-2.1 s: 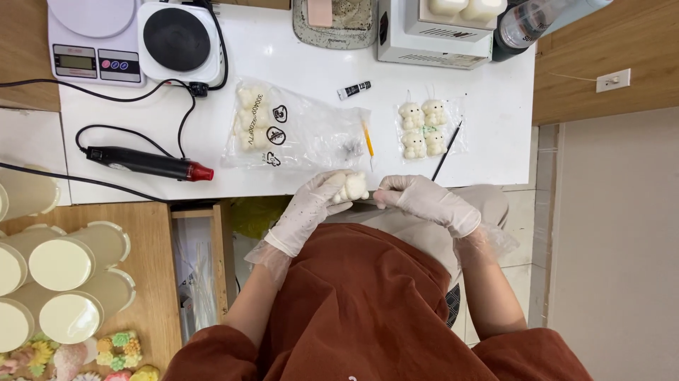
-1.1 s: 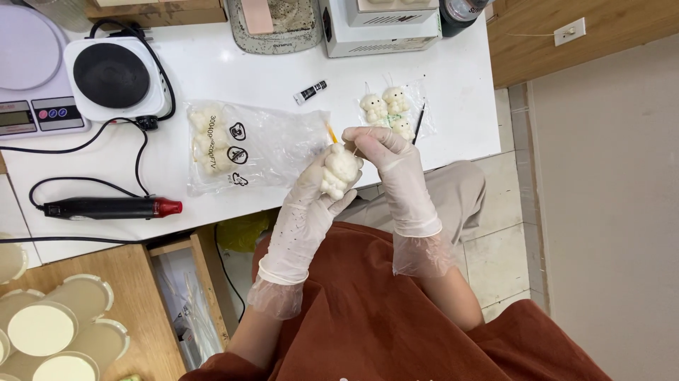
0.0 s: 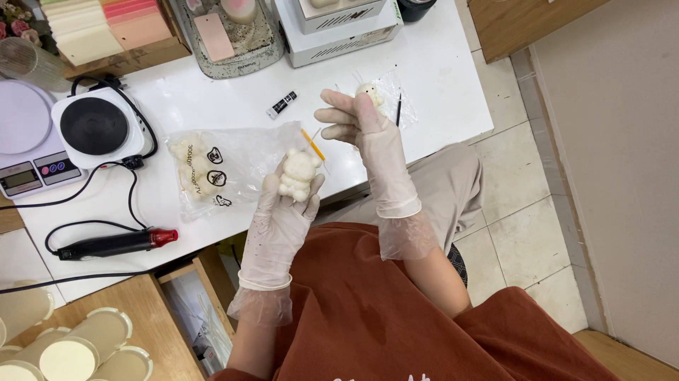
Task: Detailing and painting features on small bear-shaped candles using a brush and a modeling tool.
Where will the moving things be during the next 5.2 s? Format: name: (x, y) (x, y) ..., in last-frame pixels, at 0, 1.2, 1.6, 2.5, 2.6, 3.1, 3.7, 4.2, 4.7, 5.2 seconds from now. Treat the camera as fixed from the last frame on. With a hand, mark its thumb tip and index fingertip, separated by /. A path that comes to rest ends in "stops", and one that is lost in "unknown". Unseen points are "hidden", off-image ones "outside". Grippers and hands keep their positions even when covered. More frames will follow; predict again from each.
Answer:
white bear candle without a painted face: (298, 175) (191, 179) (192, 193) (194, 211) (200, 206) (242, 199) (253, 192) (252, 198) (277, 215) (263, 223)
thin black paintbrush: (398, 116) (398, 116) (398, 116) (398, 116) (398, 116) (397, 132) (456, 112) (392, 128) (274, 184) (261, 207)
clear printed plastic bag of candles: (233, 167) (233, 167) (233, 164) (224, 140) (224, 150) stops
left hand: (268, 180)/(289, 155) (159, 196)/(175, 167) (159, 201)/(182, 172) (159, 220)/(193, 192) (165, 215)/(197, 186) (203, 205)/(241, 178) (220, 195)/(250, 172) (220, 201)/(249, 174) (243, 214)/(277, 193) (230, 219)/(279, 197)
right hand: (364, 94)/(328, 97) (321, 134)/(285, 141) (261, 126)/(258, 127) (289, 86)/(289, 75) (374, 90)/(374, 87) (387, 150)/(399, 144) (432, 133)/(464, 104) (384, 152)/(388, 132) (308, 200)/(305, 195) (292, 225)/(289, 213)

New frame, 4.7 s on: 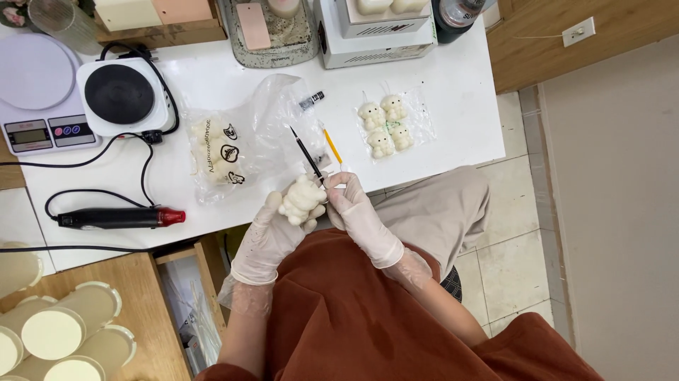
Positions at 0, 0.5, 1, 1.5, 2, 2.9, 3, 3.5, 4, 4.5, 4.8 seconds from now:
white bear candle without a painted face: (301, 200) (290, 205) (290, 203) (271, 203) (267, 202) (279, 196) (280, 198) (282, 202) (290, 200) stops
thin black paintbrush: (313, 166) (302, 186) (300, 188) (280, 188) (274, 187) (302, 182) (305, 181) (307, 180) (315, 178) stops
small clear packet of black beads: (321, 163) (321, 163) (321, 163) (318, 159) (322, 160) (417, 152) (431, 144) (437, 110) (430, 107) (430, 110) (439, 109)
left hand: (270, 193)/(303, 179) (261, 196)/(307, 183) (260, 196)/(306, 182) (240, 200)/(282, 181) (237, 200)/(277, 181) (256, 193)/(291, 175) (255, 193)/(289, 176) (255, 201)/(289, 179) (265, 196)/(296, 177) stops
right hand: (331, 191)/(329, 185) (313, 213)/(311, 201) (314, 211)/(315, 197) (334, 156)/(332, 142) (333, 158)/(333, 154) (421, 159)/(419, 150) (437, 147)/(436, 137) (439, 100)/(439, 102) (430, 100)/(430, 99) (426, 104)/(430, 100) (438, 101)/(443, 99)

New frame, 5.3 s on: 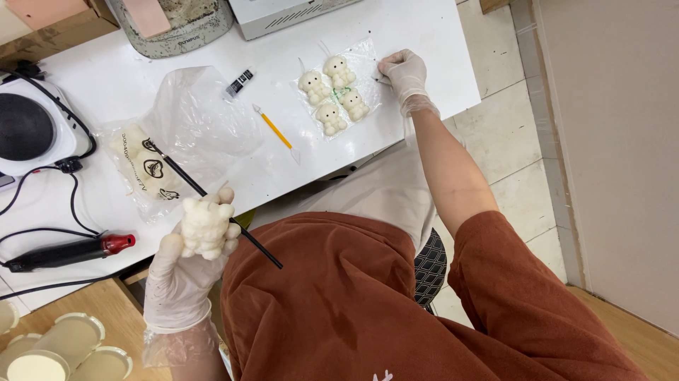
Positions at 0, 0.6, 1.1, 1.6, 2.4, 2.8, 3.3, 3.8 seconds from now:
white bear candle without a painted face: (206, 228) (199, 234) (162, 240) (135, 267) (129, 272) (136, 268) (194, 263) (237, 256)
thin black paintbrush: (215, 204) (208, 213) (169, 218) (136, 244) (129, 250) (139, 246) (201, 248) (252, 256)
small clear packet of black beads: (382, 74) (380, 72) (358, 122) (264, 182) (252, 154) (261, 152) (249, 170) (228, 202)
left hand: (167, 234)/(216, 195) (157, 245)/(206, 203) (118, 259)/(171, 206) (86, 286)/(149, 231) (80, 295)/(150, 234) (91, 286)/(152, 231) (147, 268)/(213, 233) (198, 255)/(249, 227)
right hand: (380, 64)/(385, 62) (377, 61)/(383, 58) (357, 117)/(361, 111) (256, 182)/(260, 178) (245, 148)/(247, 142) (263, 147)/(260, 140) (227, 185)/(196, 176) (256, 226)/(238, 220)

